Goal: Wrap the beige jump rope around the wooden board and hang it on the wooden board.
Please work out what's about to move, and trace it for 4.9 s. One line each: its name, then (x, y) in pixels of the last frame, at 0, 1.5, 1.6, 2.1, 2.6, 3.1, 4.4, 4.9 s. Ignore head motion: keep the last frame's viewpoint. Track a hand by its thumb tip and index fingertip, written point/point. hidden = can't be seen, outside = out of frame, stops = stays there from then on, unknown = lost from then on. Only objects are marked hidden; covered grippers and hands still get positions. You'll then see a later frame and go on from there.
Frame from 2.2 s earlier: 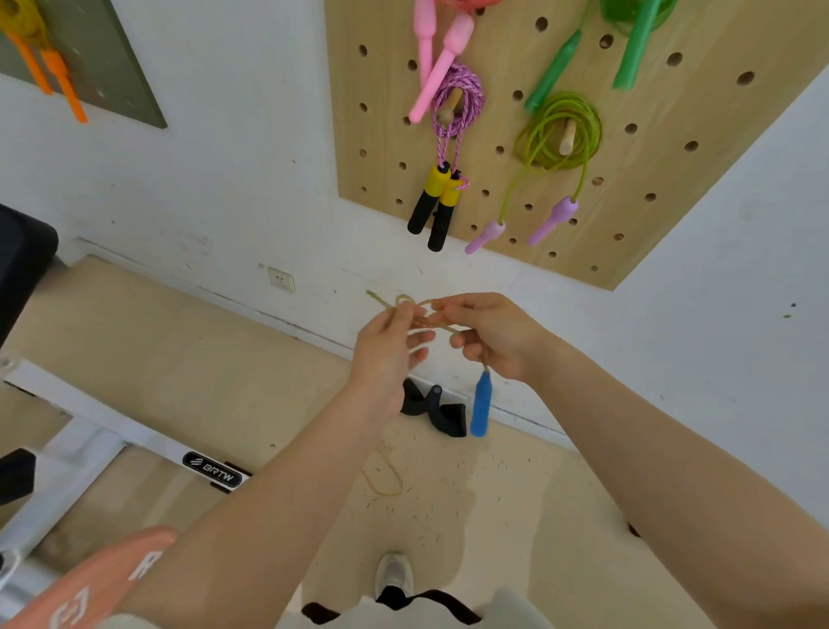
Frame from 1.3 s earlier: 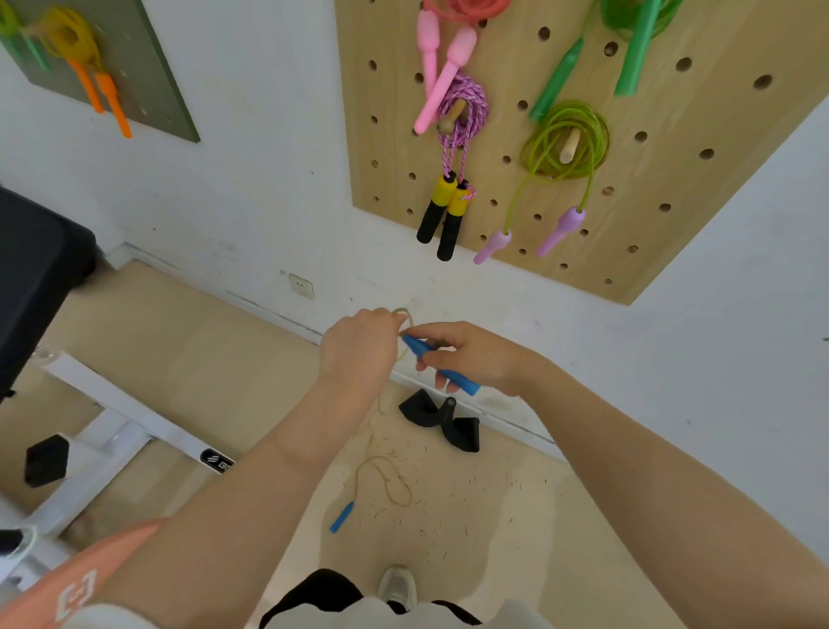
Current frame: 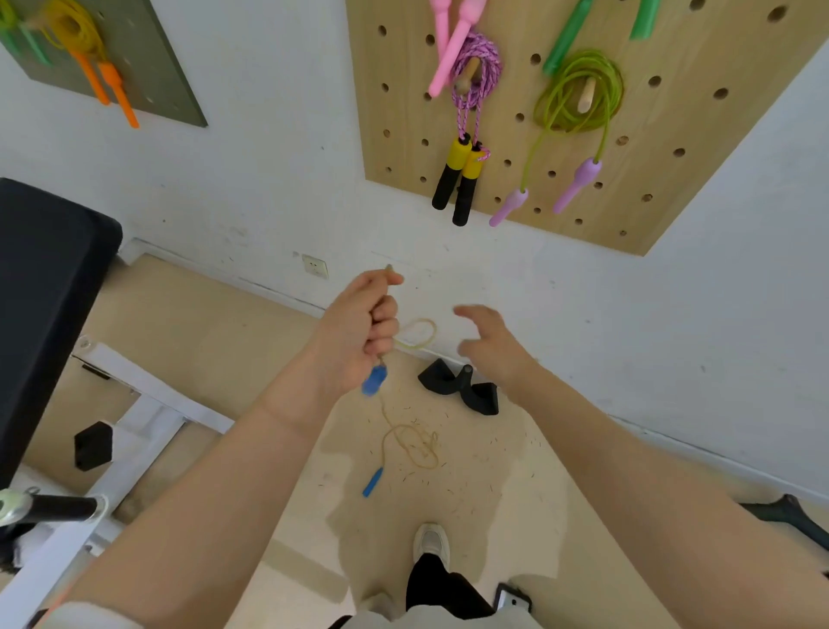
beige jump rope with blue handles: (392, 348) (488, 393) (485, 392) (378, 433) (376, 367) (414, 409) (455, 290) (398, 305)
left hand: (384, 279)/(399, 285) (490, 368)/(521, 417) (480, 351)/(536, 342) (395, 362)/(406, 337) (367, 298)/(382, 272) (396, 367)/(475, 408) (442, 222)/(534, 257) (403, 246)/(446, 289)
right hand: (461, 349)/(451, 313) (537, 347)/(545, 349) (520, 354)/(509, 373) (429, 450)/(412, 470) (430, 474)/(419, 474) (439, 365)/(452, 405) (477, 277)/(481, 301) (436, 236)/(424, 218)

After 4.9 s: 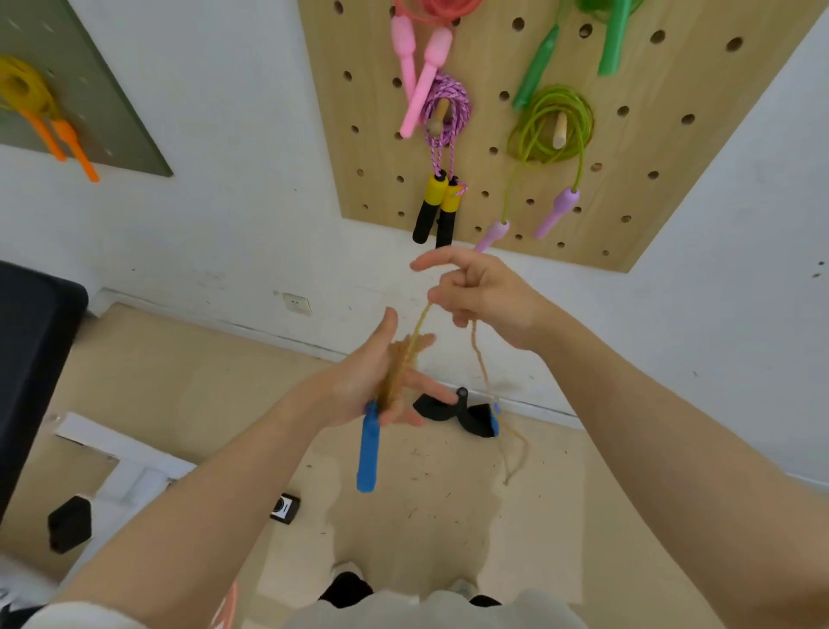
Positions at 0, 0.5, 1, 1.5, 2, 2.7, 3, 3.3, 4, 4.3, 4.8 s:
beige jump rope with blue handles: (395, 370) (309, 307) (294, 263) (293, 310) (263, 349) (279, 317) (291, 300) (279, 299) (254, 286) (235, 284) (218, 205)
left hand: (394, 307)/(442, 341) (290, 241)/(328, 269) (238, 194)/(326, 218) (254, 226)/(358, 302) (266, 269)/(337, 347) (281, 284)/(236, 307) (297, 264)/(260, 297) (254, 245)/(238, 285) (233, 246)/(256, 276) (222, 236)/(256, 259) (189, 166)/(215, 197)
right hand: (428, 295)/(414, 277) (339, 342)/(342, 355) (336, 314)/(324, 323) (348, 271)/(349, 292) (281, 311)/(294, 317) (281, 304)/(279, 344) (311, 302)/(311, 322) (297, 313)/(307, 353) (295, 255)/(289, 242) (259, 278)/(237, 255) (227, 154)/(205, 205)

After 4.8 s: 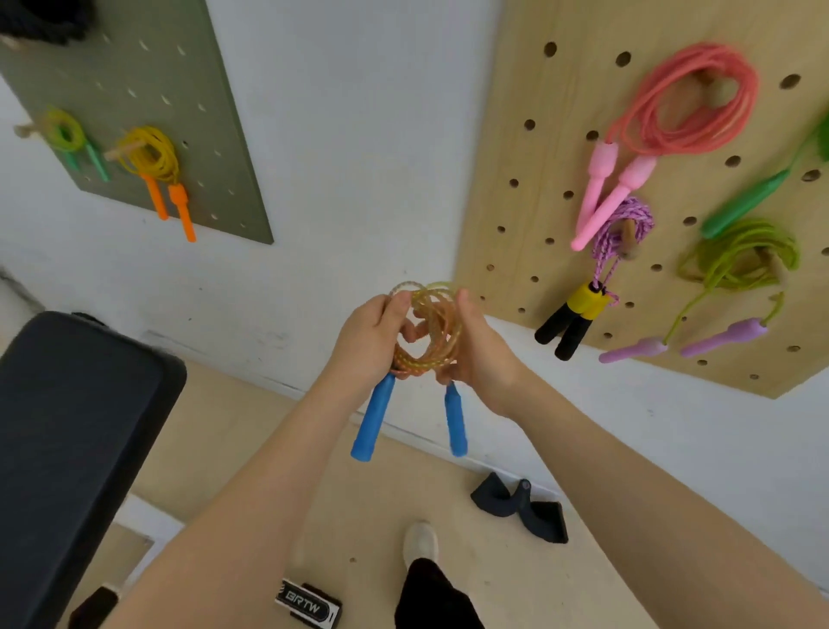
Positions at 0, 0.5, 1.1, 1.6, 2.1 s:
beige jump rope with blue handles: (426, 332) (326, 211) (227, 107) outside outside
left hand: (403, 288)/(417, 319) (298, 179)/(308, 203) (196, 82)/(210, 93) outside outside
right hand: (455, 283)/(407, 328) (322, 203)/(315, 197) (227, 96)/(210, 76) outside outside

